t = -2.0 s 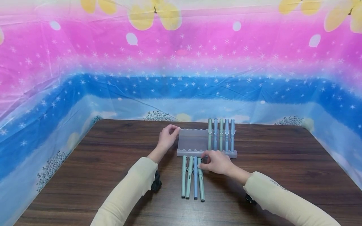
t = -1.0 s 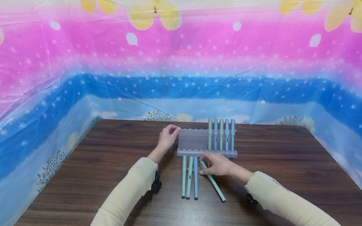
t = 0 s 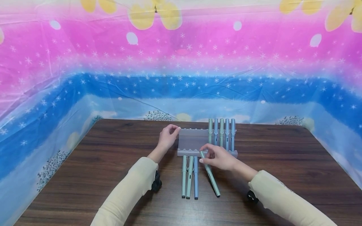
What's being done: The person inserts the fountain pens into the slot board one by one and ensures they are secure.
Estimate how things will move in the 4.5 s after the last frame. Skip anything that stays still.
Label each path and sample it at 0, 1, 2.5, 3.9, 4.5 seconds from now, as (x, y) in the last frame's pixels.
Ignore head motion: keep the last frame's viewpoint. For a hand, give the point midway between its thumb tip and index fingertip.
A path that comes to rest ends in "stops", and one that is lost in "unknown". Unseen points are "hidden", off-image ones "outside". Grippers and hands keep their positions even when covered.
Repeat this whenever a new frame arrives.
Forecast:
light green fountain pen: (210, 174) (210, 154) (208, 133) (205, 136) (205, 135)
right hand: (196, 153) (201, 135) (202, 117) (199, 123) (200, 123)

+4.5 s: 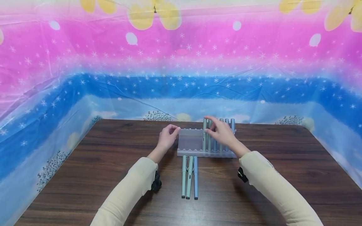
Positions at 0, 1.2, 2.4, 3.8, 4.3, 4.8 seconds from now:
right hand: (200, 123) (200, 122) (200, 137) (190, 158) (190, 160) (191, 162)

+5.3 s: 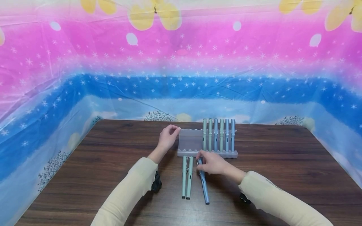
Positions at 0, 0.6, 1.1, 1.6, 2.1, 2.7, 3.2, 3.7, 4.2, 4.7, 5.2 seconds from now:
light blue fountain pen: (204, 181) (204, 177) (202, 170) (203, 160) (202, 150) (202, 141) (202, 135) (202, 134) (200, 136) stops
right hand: (193, 160) (193, 155) (193, 147) (195, 138) (195, 131) (196, 124) (198, 119) (199, 120) (197, 123) (195, 123) (194, 125)

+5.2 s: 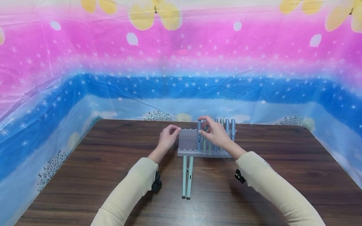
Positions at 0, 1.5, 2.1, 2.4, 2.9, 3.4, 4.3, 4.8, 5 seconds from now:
right hand: (194, 124) (194, 123) (194, 123) (195, 122) (196, 130) (195, 144) (189, 156) (185, 158) (185, 159)

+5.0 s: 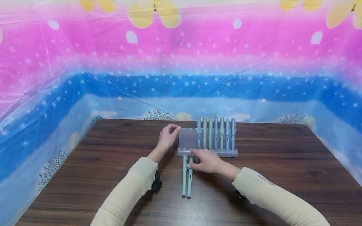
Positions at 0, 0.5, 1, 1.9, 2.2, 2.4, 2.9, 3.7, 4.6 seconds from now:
light green fountain pen: (190, 177) (196, 179) (198, 179) (204, 177) (204, 174) (203, 172) (201, 164) (203, 152) (203, 138)
right hand: (185, 158) (188, 159) (189, 160) (190, 156) (190, 153) (190, 150) (190, 143) (194, 133) (196, 121)

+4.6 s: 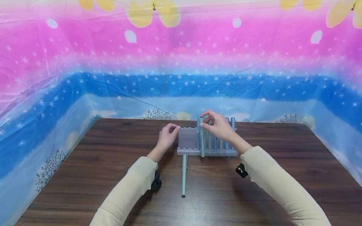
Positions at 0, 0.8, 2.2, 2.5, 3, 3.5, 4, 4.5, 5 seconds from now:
light green fountain pen: (203, 137) (196, 131) (194, 134) stops
right hand: (196, 121) (194, 117) (190, 122) stops

